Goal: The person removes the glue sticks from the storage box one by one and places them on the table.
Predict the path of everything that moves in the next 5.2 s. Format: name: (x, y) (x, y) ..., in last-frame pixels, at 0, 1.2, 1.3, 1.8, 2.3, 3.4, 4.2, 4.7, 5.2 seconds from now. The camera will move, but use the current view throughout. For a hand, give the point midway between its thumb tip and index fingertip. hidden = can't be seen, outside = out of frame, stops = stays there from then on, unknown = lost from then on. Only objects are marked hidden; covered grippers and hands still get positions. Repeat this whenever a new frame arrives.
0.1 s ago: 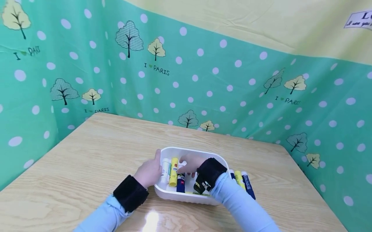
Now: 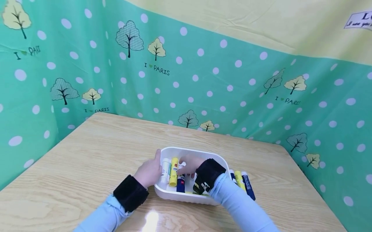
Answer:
navy glue stick with red logo: (181, 182) (182, 182) (182, 182) (183, 173) (185, 173) (191, 172) (213, 169) (246, 174) (258, 179)
right hand: (175, 171) (178, 172) (177, 171) (175, 158) (176, 165) (180, 164) (203, 156) (238, 164) (253, 172)

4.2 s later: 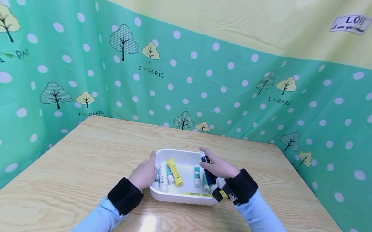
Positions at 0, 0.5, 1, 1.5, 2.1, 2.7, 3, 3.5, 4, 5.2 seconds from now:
navy glue stick with red logo: (208, 169) (241, 174) (253, 178) (251, 185) (251, 186) stops
right hand: (198, 157) (233, 164) (248, 171) (245, 178) (246, 178) (246, 177) (246, 177) (250, 163) (231, 157) (168, 164)

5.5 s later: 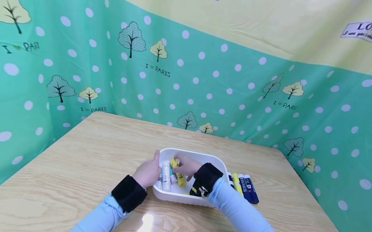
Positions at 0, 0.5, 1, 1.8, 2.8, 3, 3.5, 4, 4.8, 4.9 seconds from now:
yellow glue stick: (178, 173) (178, 173) (180, 174) (179, 174) (184, 168) (187, 167) (201, 165) (230, 168) (261, 182) (261, 183)
right hand: (170, 166) (171, 169) (172, 173) (172, 172) (176, 165) (179, 163) (194, 160) (224, 161) (257, 177) (258, 179)

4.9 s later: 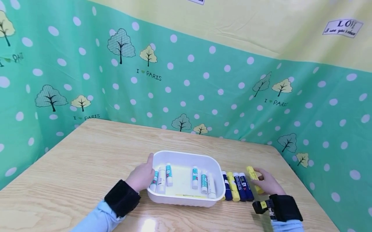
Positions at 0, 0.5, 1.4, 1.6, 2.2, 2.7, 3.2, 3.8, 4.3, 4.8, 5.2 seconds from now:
yellow glue stick: (255, 180) (254, 185) (253, 186) stops
right hand: (252, 177) (250, 183) (251, 183) (250, 181) (245, 164) (212, 162) (181, 152) (162, 160) (157, 170) (157, 178) (158, 179)

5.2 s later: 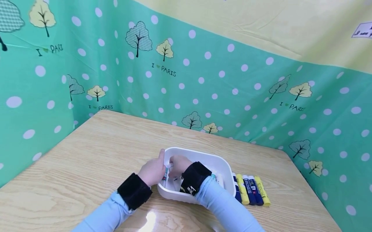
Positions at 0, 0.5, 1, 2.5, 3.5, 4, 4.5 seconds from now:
large white glue stick: (170, 177) (170, 176) (170, 174) (217, 159) (267, 178) (273, 186) (271, 190)
right hand: (167, 173) (166, 172) (167, 169) (209, 150) (262, 167) (268, 177) (266, 181)

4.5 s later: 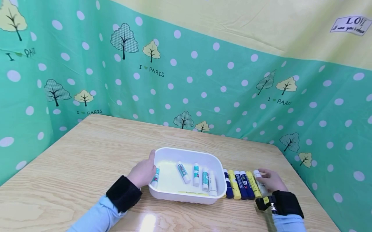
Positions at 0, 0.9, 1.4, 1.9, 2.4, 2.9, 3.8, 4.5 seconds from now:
right hand: (258, 175) (257, 178) (257, 175) (259, 164) (230, 163) (219, 162) (216, 166) (211, 167)

